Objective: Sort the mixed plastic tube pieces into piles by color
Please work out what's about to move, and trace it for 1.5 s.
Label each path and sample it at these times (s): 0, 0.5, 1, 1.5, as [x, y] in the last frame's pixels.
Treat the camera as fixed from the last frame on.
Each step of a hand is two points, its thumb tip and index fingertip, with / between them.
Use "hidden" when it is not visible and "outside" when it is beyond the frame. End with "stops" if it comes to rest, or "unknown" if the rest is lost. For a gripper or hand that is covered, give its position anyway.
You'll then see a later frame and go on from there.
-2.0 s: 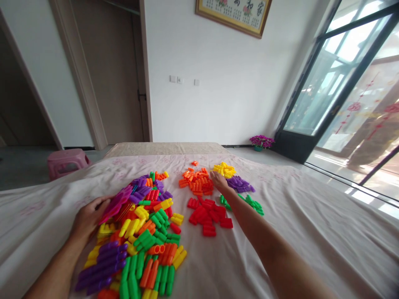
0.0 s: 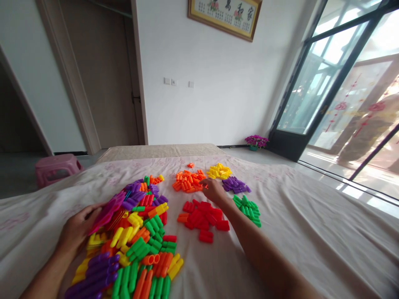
right hand: [205, 190]/[200, 185] [200, 190]/[194, 183] [161, 213]/[160, 207] [162, 204]/[161, 203]

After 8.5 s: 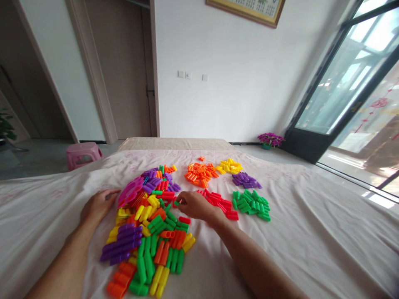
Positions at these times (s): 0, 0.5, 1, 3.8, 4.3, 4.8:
green tube piece: [177, 203] [213, 181] [235, 198] hidden hidden hidden
right hand: [180, 208]/[177, 205] [215, 187]/[212, 187] [235, 199]/[233, 197] [234, 200]/[229, 199] [188, 213]/[185, 203] [187, 206]/[183, 197]

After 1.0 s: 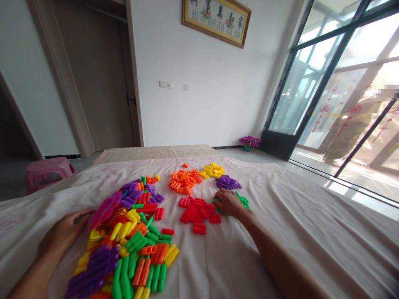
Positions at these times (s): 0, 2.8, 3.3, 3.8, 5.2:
red tube piece: [160, 213] [160, 213] [160, 213] [160, 213] [145, 205]
right hand: [217, 202]/[215, 200] [216, 203]/[212, 202] [170, 222]/[166, 212] [168, 215]/[164, 206] [148, 207]/[149, 206]

